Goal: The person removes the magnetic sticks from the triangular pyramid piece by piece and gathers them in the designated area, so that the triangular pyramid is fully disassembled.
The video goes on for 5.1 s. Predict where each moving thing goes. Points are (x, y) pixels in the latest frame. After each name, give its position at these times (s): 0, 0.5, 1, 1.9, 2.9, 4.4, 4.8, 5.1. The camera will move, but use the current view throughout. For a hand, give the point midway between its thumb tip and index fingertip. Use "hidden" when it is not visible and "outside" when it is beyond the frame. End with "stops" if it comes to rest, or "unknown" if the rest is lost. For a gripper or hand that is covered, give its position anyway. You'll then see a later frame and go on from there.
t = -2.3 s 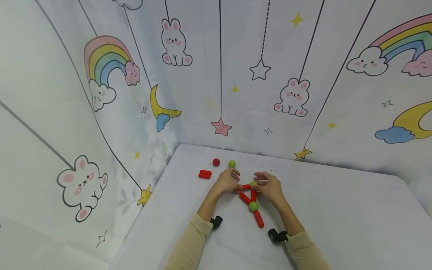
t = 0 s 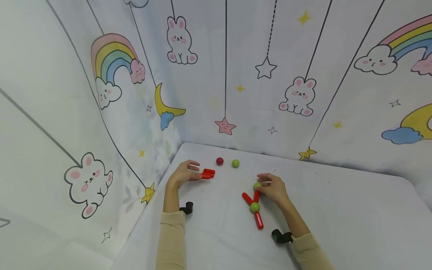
left hand: (201, 171) (202, 173) (202, 172) (215, 168) (250, 192) (246, 192) stops
right hand: (259, 183) (259, 183) (259, 184) (260, 185) (256, 195) stops

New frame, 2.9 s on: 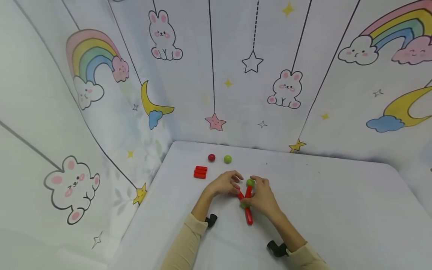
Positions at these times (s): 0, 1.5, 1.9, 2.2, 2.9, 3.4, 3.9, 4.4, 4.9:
red magnetic stick: (240, 196) (238, 196) (238, 197) (237, 197) (217, 188) (203, 184) (199, 182) stops
left hand: (242, 187) (238, 187) (238, 189) (237, 189) (217, 179) (202, 176) (196, 175) (195, 173) (193, 169)
right hand: (248, 190) (249, 190) (249, 190) (249, 190) (249, 190) (250, 190) (249, 190) (249, 189) (254, 181)

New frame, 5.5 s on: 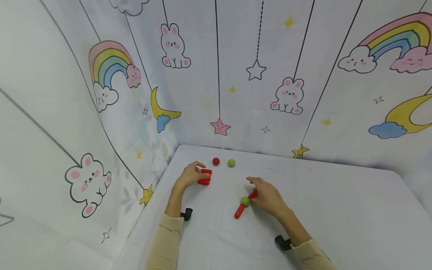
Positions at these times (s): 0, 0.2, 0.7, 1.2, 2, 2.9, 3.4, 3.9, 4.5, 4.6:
red magnetic stick: (240, 211) (233, 201) (233, 195) (236, 192) (233, 191) (212, 180) (203, 182) (202, 182) (202, 185) (202, 185)
left hand: (208, 171) (212, 172) (232, 189) (236, 187) (232, 184) (209, 176) (199, 175) (196, 177) (199, 181) (198, 180)
right hand: (250, 190) (251, 190) (243, 190) (245, 186) (242, 188) (242, 189) (241, 189) (243, 188) (249, 191) (249, 190)

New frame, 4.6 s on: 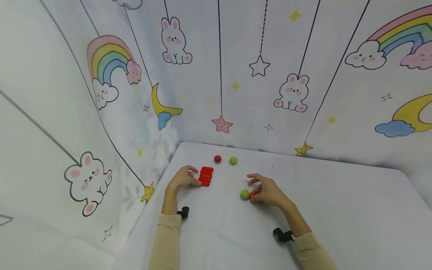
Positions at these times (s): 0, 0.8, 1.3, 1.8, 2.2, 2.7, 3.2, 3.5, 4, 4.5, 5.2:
green magnetic ball: (245, 195) (241, 194) (241, 194) (241, 193) (242, 193) (236, 181) (238, 166) (241, 158) (243, 158) (242, 160) (240, 162)
left hand: (200, 178) (219, 173) (244, 184) (245, 188) (245, 186) (239, 175) (241, 160) (243, 153) (245, 151) (245, 153) (241, 148)
right hand: (251, 189) (248, 187) (248, 186) (249, 185) (249, 186) (252, 188) (252, 192) (255, 192) (265, 191) stops

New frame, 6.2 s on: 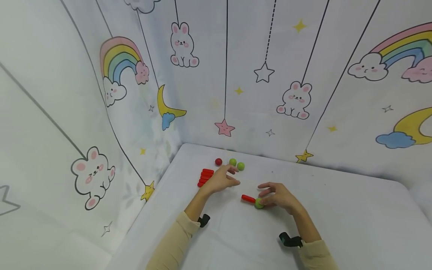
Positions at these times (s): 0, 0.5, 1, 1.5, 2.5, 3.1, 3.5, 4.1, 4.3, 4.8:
red magnetic stick: (248, 199) (241, 201) (240, 200) (238, 202) (215, 188) (204, 185) (202, 188) stops
green magnetic ball: (259, 203) (251, 204) (250, 205) (248, 205) (247, 205) (247, 205) (247, 205) (246, 203) (247, 194) (250, 177)
left hand: (241, 178) (241, 192) (241, 194) (238, 194) (215, 181) (202, 179) stops
right hand: (260, 196) (252, 197) (251, 197) (250, 198) (250, 200) (249, 199) (249, 199) (248, 197) (250, 188) (253, 172)

